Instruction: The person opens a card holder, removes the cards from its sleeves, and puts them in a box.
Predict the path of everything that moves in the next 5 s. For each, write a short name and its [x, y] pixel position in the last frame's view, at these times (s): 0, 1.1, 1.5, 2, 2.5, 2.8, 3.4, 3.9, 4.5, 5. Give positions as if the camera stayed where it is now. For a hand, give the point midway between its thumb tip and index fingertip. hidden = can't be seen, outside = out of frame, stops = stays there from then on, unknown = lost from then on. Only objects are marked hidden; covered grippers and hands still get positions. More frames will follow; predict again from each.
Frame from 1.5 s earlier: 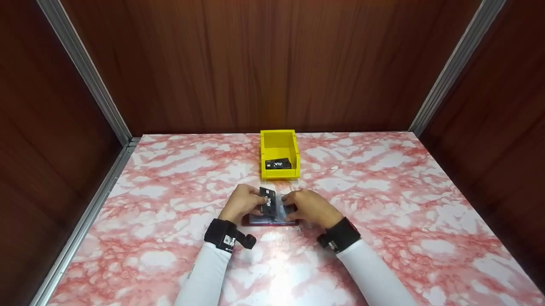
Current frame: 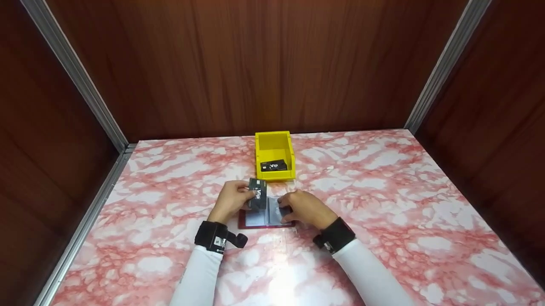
black VIP card: [258, 194] [269, 131] [277, 146] [282, 155] [282, 163] [275, 164] stops
left hand: [260, 187] [271, 125] [277, 138] [281, 148] [279, 153] [278, 150] [267, 146] [257, 178] [261, 207] [259, 207]

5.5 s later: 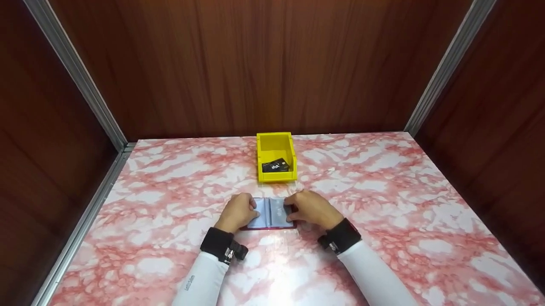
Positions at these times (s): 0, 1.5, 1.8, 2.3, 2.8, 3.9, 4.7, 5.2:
left hand: [260, 208] [256, 199] [247, 194] [248, 197] [254, 197] [271, 209] stops
right hand: [289, 212] [281, 201] [264, 207] [259, 213] [269, 211] [288, 212] stops

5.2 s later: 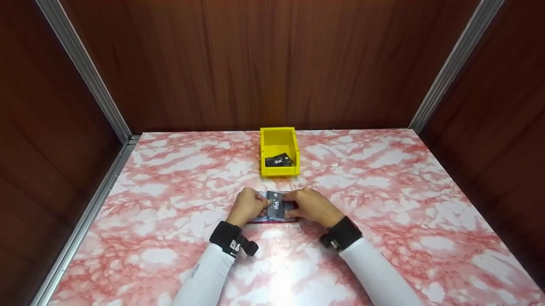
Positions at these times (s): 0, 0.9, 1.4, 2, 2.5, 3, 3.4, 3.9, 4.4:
black VIP card: [276, 205] [271, 204] [272, 205] [272, 205] [271, 204] [268, 203] [267, 202] [264, 199] [255, 182]
left hand: [273, 201] [269, 200] [271, 202] [272, 202] [271, 201] [268, 199] [267, 197] [264, 194] [255, 179]

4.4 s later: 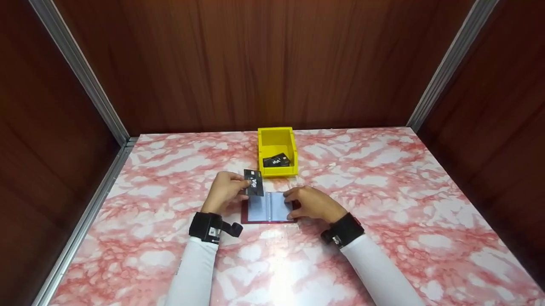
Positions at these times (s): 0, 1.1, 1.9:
black VIP card: [253, 183] [279, 145] [283, 158]
left hand: [253, 179] [279, 139] [280, 149]

